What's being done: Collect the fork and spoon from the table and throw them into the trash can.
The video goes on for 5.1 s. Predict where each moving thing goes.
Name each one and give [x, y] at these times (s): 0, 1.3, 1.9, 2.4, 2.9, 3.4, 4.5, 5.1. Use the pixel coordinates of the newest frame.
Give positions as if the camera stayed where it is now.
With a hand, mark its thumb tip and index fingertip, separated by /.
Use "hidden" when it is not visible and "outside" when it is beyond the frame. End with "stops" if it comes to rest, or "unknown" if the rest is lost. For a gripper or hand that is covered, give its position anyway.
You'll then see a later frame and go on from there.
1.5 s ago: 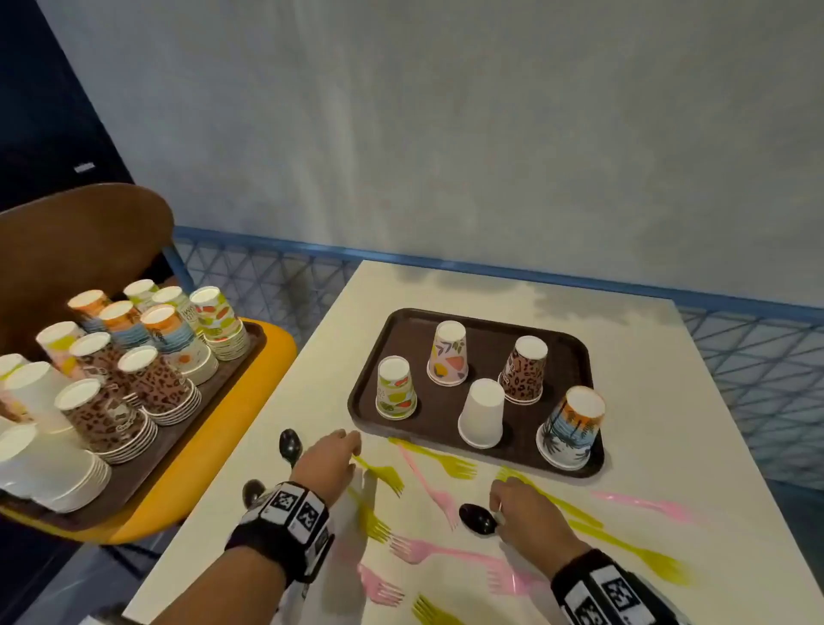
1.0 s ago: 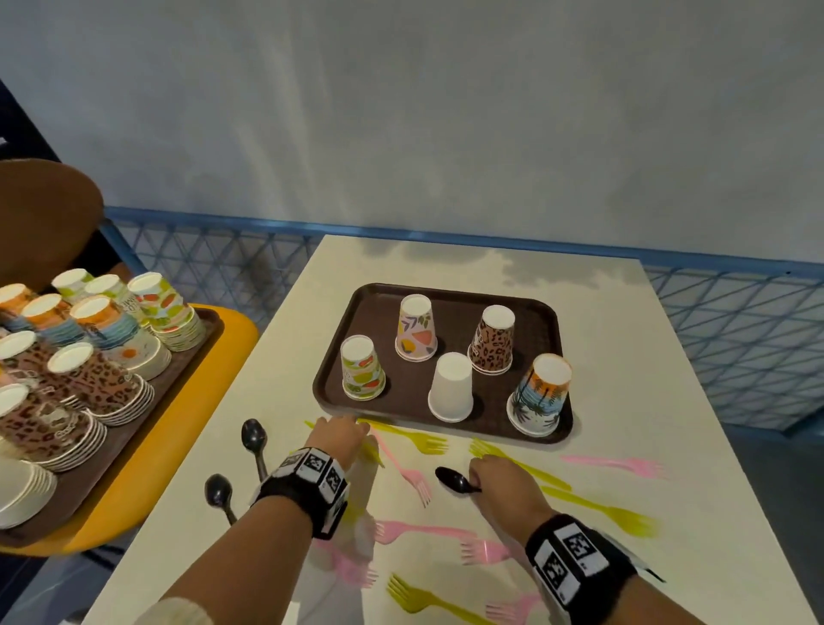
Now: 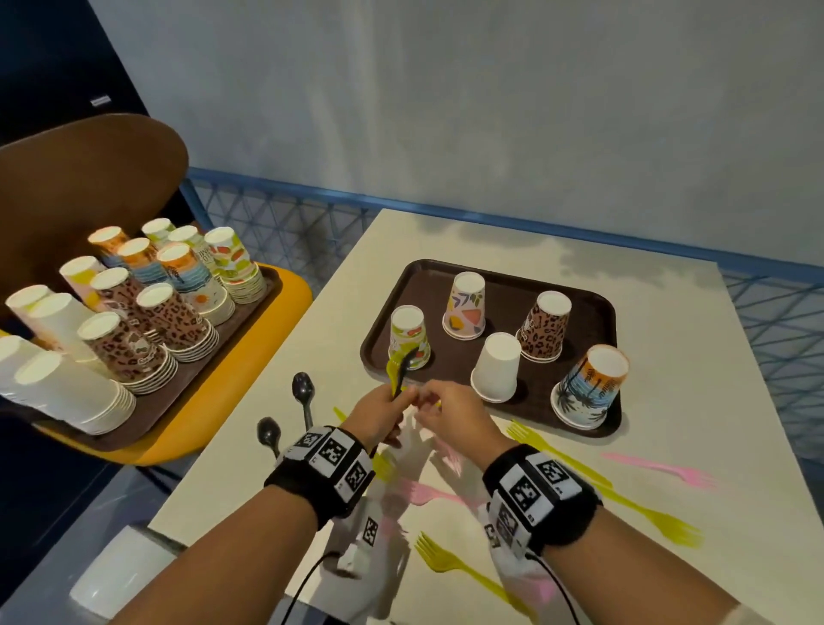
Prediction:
bunch of black spoons with pink and yellow forks: [399, 370] [392, 428] [409, 424] [350, 335] [326, 392] [281, 376] [218, 363] [254, 357]
left hand: [415, 383]/[407, 406] [355, 438]/[367, 418] [377, 417]/[382, 412] [352, 355]/[349, 374] [346, 412]/[345, 417] [289, 398]/[291, 404] [234, 380]/[231, 384] [275, 356]/[265, 386]
right hand: [420, 411]/[414, 407] [457, 433]/[430, 430] [445, 462]/[438, 453] [392, 381]/[393, 390] [345, 379]/[331, 390] [366, 503]/[366, 515] [312, 410]/[319, 405] [322, 405]/[332, 407]

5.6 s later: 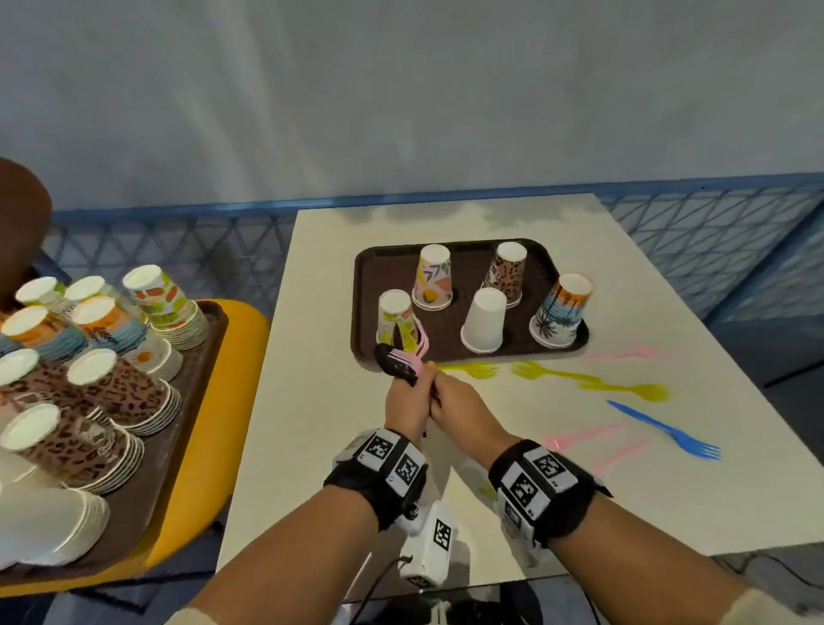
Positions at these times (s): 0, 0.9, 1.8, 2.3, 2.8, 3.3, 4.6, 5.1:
bunch of black spoons with pink and yellow forks: [403, 353] [565, 329] [556, 329] [556, 337] [503, 342] [476, 346] [556, 343] [549, 339]
bunch of blue, pink and yellow forks: [667, 430] [655, 418] [663, 394] [606, 446] [558, 432] [514, 477] [677, 383] [631, 328]
left hand: [435, 363]/[435, 379] [568, 341]/[575, 369] [558, 343]/[564, 368] [560, 351]/[563, 375] [507, 360]/[501, 372] [484, 368]/[480, 376] [557, 363]/[553, 367] [553, 359]/[551, 355]
right hand: [423, 390]/[417, 380] [688, 433]/[684, 436] [636, 409]/[665, 426] [615, 459]/[618, 463] [571, 435]/[571, 428] [523, 497]/[517, 468] [664, 412]/[693, 405] [630, 347]/[630, 348]

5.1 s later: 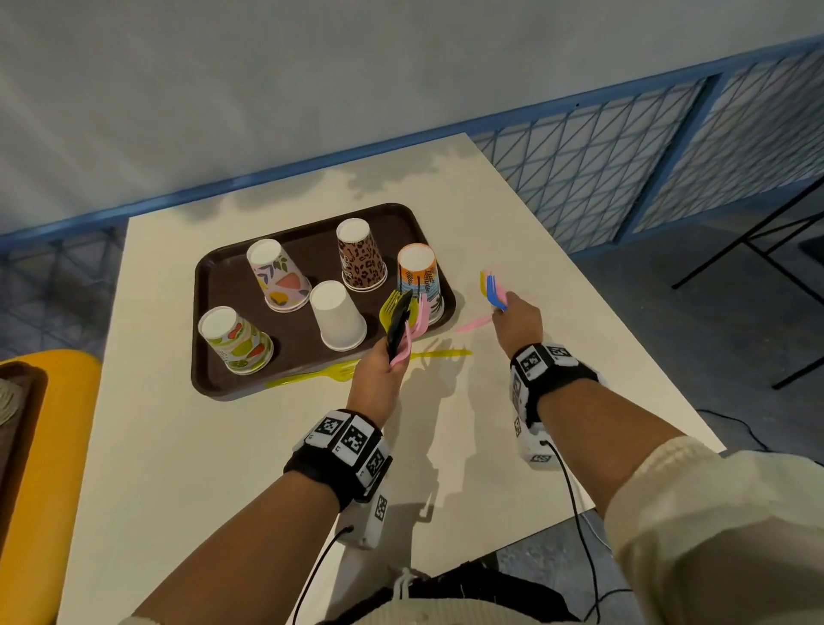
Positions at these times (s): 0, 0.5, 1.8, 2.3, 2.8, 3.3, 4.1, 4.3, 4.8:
bunch of black spoons with pink and yellow forks: [402, 326] [388, 336] [264, 375] [230, 417] [219, 435] [199, 419] outside outside outside
bunch of blue, pink and yellow forks: [493, 292] [516, 301] [379, 381] [317, 392] [307, 410] [300, 430] outside outside outside
left hand: [406, 349]/[409, 343] [394, 357]/[394, 357] [276, 400]/[284, 392] [251, 452]/[258, 447] [237, 462]/[246, 454] [217, 447]/[225, 440] outside outside outside
right hand: [500, 311]/[504, 309] [522, 324]/[534, 306] [391, 392]/[386, 379] [340, 379]/[328, 378] [333, 418]/[315, 397] [329, 433]/[309, 425] outside outside outside

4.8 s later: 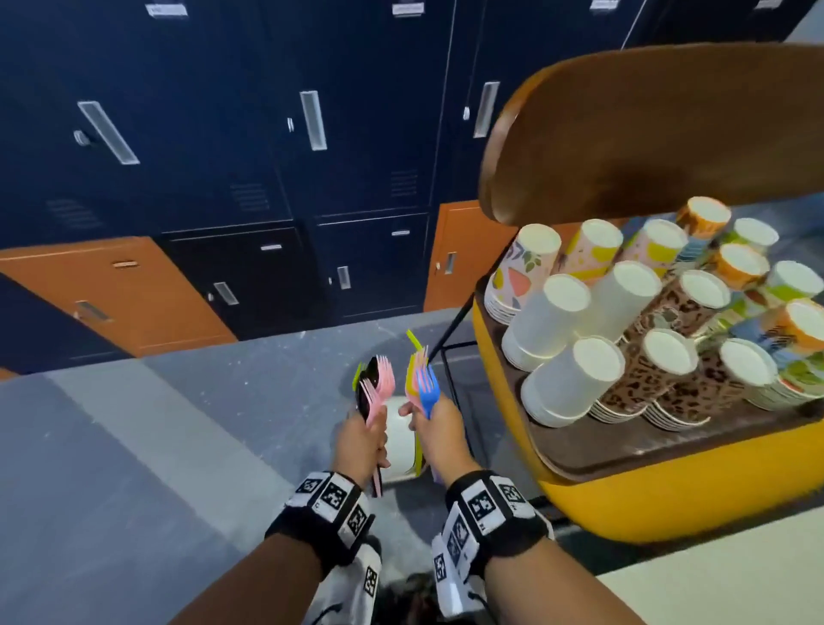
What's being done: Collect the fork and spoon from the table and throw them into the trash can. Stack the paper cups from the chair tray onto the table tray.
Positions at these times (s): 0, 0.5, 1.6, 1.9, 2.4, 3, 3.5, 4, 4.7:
bunch of black spoons with pink and yellow forks: [373, 393] [368, 445] hidden hidden hidden hidden hidden hidden hidden
bunch of blue, pink and yellow forks: [422, 385] [391, 450] hidden hidden hidden hidden hidden hidden hidden
stack of white paper cups: [570, 383] [570, 383] [570, 383] [570, 383] [570, 383] [578, 377] [591, 380] [688, 417] outside
stack of leopard-print paper cups: [644, 375] [644, 375] [644, 375] [644, 375] [644, 375] [650, 376] [654, 396] [803, 490] outside
left hand: [381, 409]/[381, 426] [377, 457]/[372, 464] [381, 455]/[385, 463] [379, 415]/[387, 411] [527, 378]/[519, 359] [597, 420]/[557, 358] [607, 428]/[571, 367] [697, 494]/[665, 395] outside
right hand: [419, 414]/[402, 405] [379, 460]/[387, 456] [398, 456]/[398, 456] [402, 429]/[395, 414] [581, 408]/[597, 387] [621, 380]/[694, 346] [606, 411]/[675, 387] [729, 480]/outside outside

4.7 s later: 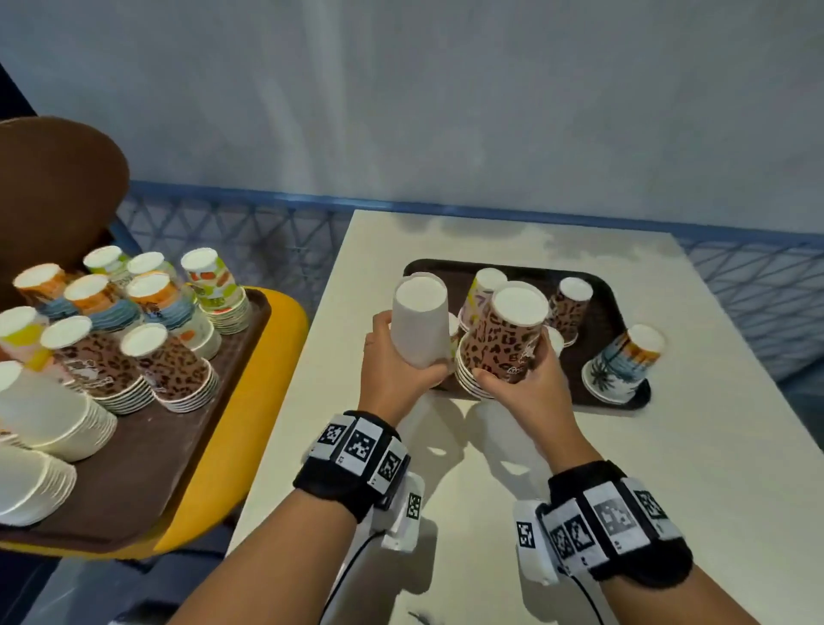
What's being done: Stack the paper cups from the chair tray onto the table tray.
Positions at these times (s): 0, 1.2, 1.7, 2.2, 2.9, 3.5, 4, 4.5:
stack of white paper cups: [420, 320] [528, 353] stops
stack of leopard-print paper cups: [502, 339] [612, 242] [580, 295] [571, 297] hidden hidden hidden hidden
stack of white paper cups: [28, 485] [28, 485] [28, 485] [28, 485] outside [8, 474] [27, 469] [46, 427]
stack of white paper cups: [54, 412] [54, 412] [54, 412] [54, 412] [20, 414] [68, 414] [102, 430] [153, 386]
left hand: [450, 365]/[405, 321] [485, 482]/[489, 476] unknown
right hand: [467, 374]/[511, 322] [575, 263]/[617, 241] [567, 292]/[609, 264] [390, 293]/[391, 257] outside [3, 437]/[42, 385] [46, 469]/[91, 404] [117, 445]/[162, 366]

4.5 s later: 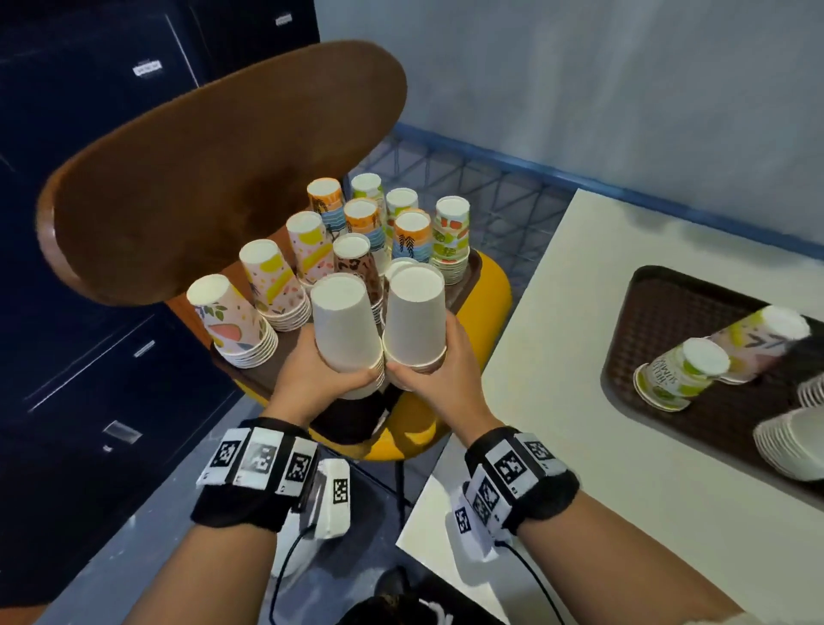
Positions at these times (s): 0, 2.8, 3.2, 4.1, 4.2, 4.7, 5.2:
stack of white paper cups: [346, 330] outside stops
stack of white paper cups: [415, 321] outside stops
stack of pink peach-print paper cups: [232, 320] [232, 320] [221, 317] [250, 330] [256, 334] [320, 337] [574, 330]
stack of pink and yellow paper cups: [274, 283] [274, 283] [274, 283] [299, 310] [308, 321] [385, 335] [656, 357]
left hand: [386, 371]/[342, 321] [220, 443]/[202, 444] [242, 311]/[182, 315] [282, 344]/[241, 327] [284, 353]/[244, 333] [351, 369]/[323, 323] [598, 393]/[589, 322]
right hand: [385, 365]/[427, 305] [599, 355]/[626, 314] [303, 321]/[310, 275] [272, 337]/[301, 293] [294, 347]/[315, 304] [356, 362]/[382, 316] [619, 377]/[647, 335]

